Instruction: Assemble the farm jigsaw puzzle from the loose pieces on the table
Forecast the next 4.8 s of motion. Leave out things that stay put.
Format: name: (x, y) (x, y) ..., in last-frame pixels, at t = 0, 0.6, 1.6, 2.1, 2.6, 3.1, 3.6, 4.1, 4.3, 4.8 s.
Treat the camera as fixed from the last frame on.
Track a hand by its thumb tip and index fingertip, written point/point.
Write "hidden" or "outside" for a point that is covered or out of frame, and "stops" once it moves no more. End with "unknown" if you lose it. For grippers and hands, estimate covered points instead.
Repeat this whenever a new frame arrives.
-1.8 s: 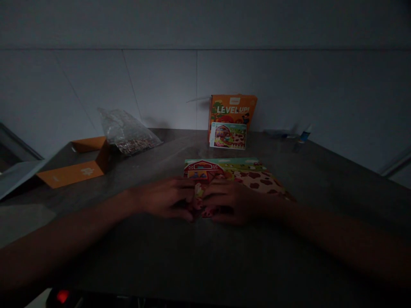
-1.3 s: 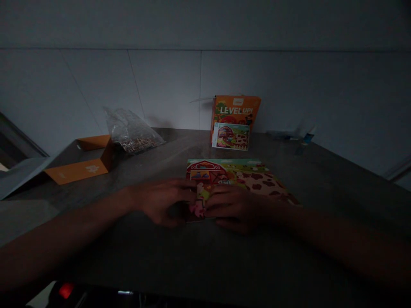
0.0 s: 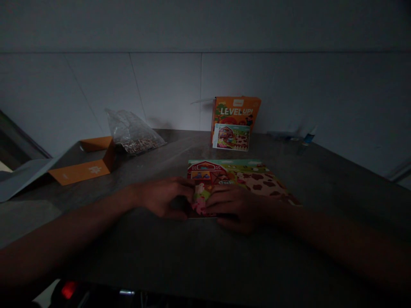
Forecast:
left hand: (187, 219)/(191, 210) (202, 208)/(207, 178) (205, 191)/(208, 173) (207, 172)/(212, 166) (206, 175)/(211, 169) (220, 193)/(222, 175) (221, 196)/(230, 183) (218, 195)/(227, 176) (217, 193)/(226, 183) (218, 195)/(232, 186)
right hand: (220, 220)/(202, 218) (213, 199)/(203, 182) (229, 176)/(226, 168) (211, 212)/(202, 187) (226, 178)/(223, 166) (224, 183)/(223, 167) (228, 181)/(223, 166) unknown

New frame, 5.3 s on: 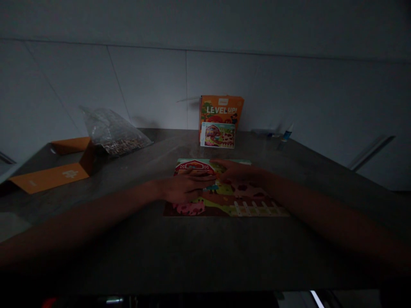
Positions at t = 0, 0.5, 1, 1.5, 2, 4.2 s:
assembled farm jigsaw puzzle: (220, 183) (220, 183) (220, 184) (221, 183) (228, 181) (270, 164)
left hand: (202, 193)/(219, 183) (206, 192)/(211, 174) (179, 162)/(184, 157) (176, 165)/(179, 163) (178, 165)/(182, 162) (180, 166)/(183, 162)
right hand: (219, 179)/(208, 161) (222, 149)/(213, 152) (198, 214)/(195, 211) (186, 236)/(180, 227) (182, 223)/(177, 215) (240, 183)/(233, 179)

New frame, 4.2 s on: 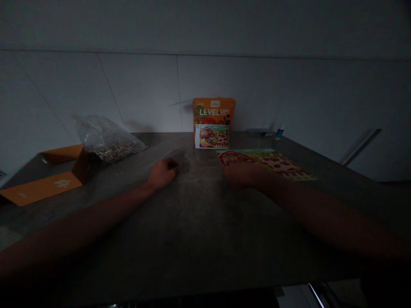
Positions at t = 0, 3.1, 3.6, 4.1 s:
assembled farm jigsaw puzzle: (262, 163) (277, 157) stops
left hand: (174, 169)/(178, 165) (176, 171)/(180, 169) (135, 146)/(121, 138) unknown
right hand: (234, 183)/(228, 179) (260, 190)/(253, 186) (215, 171)/(213, 165) (215, 170)/(212, 164)

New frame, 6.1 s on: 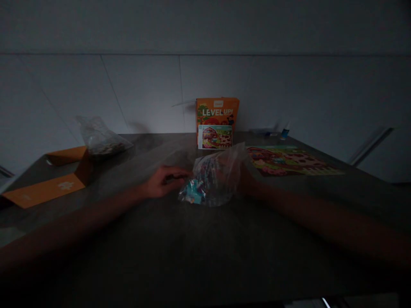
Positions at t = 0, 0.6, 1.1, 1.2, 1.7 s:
clear plastic bag of puzzle pieces: (213, 178) (218, 182) (220, 183) (220, 182) (220, 190)
left hand: (184, 181)/(192, 176) (198, 200)/(202, 183) (191, 177)/(192, 172) (192, 178)/(190, 174) (195, 185)/(195, 183)
right hand: (213, 171)/(212, 170) (206, 180)/(204, 171) (209, 196)/(200, 169) (209, 197)/(200, 170) (203, 211)/(194, 178)

